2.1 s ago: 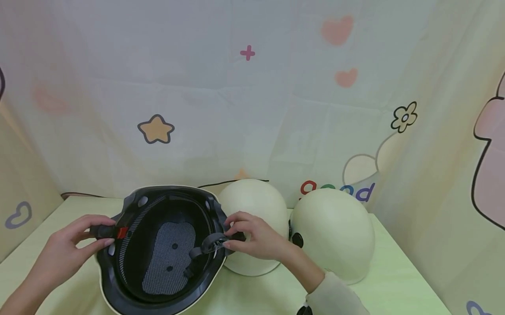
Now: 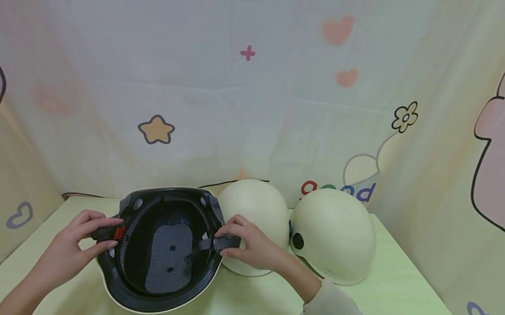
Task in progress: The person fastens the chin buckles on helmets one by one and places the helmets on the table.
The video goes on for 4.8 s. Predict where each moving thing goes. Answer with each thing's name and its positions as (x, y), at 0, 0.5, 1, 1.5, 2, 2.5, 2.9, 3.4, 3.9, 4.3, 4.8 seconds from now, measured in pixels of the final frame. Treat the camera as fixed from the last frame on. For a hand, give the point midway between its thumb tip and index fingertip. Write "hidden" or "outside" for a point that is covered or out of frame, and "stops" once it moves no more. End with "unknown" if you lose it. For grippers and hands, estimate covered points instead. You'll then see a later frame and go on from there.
left hand: (132, 229) (128, 227) (128, 224) (136, 226) (151, 228) (147, 231) (147, 231) (158, 235) (165, 236) (170, 236) (172, 237)
right hand: (224, 239) (231, 234) (236, 229) (236, 226) (236, 224) (233, 224) (230, 215) (230, 216) (230, 214) (227, 212) (211, 224)

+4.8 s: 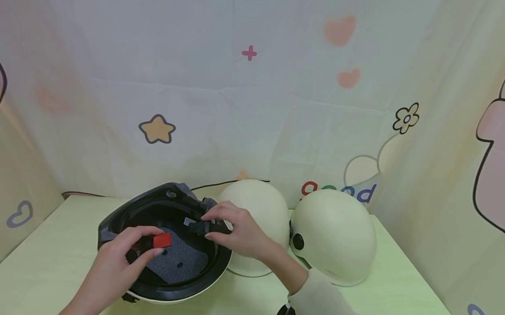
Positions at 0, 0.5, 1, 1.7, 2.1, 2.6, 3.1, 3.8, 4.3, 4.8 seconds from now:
left hand: (171, 236) (174, 237) (173, 238) (169, 238) (167, 235) (168, 237) (171, 236) (175, 235) (171, 235) (158, 238)
right hand: (211, 224) (198, 234) (195, 236) (192, 235) (192, 234) (193, 235) (192, 237) (189, 239) (191, 236) (207, 238)

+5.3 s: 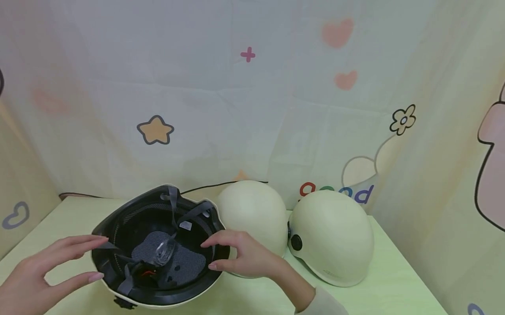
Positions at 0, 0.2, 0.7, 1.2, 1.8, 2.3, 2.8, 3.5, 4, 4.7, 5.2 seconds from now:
cream helmet with black lining and chin strap: (157, 247) (159, 247) (159, 246) (156, 253) (150, 249) (146, 245) (147, 240) (157, 236) (164, 232) (152, 225) (143, 223)
left hand: (121, 252) (132, 270) (135, 280) (103, 261) (128, 266) (177, 277) (172, 263) (147, 231) (139, 225) (112, 217) (101, 216)
right hand: (213, 249) (216, 248) (223, 247) (225, 234) (215, 250) (208, 254) (215, 246) (220, 244) (218, 239) (216, 235) (215, 235)

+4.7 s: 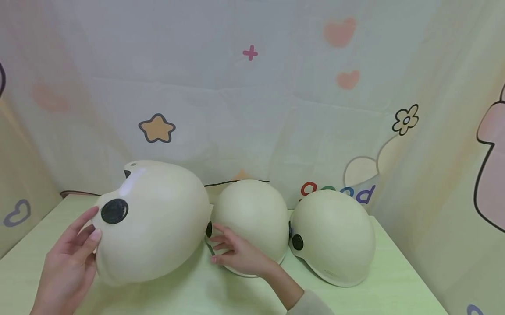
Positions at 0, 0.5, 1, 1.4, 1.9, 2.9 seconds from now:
left hand: (113, 215) (102, 214) (116, 219) (122, 225) (121, 230) (129, 234)

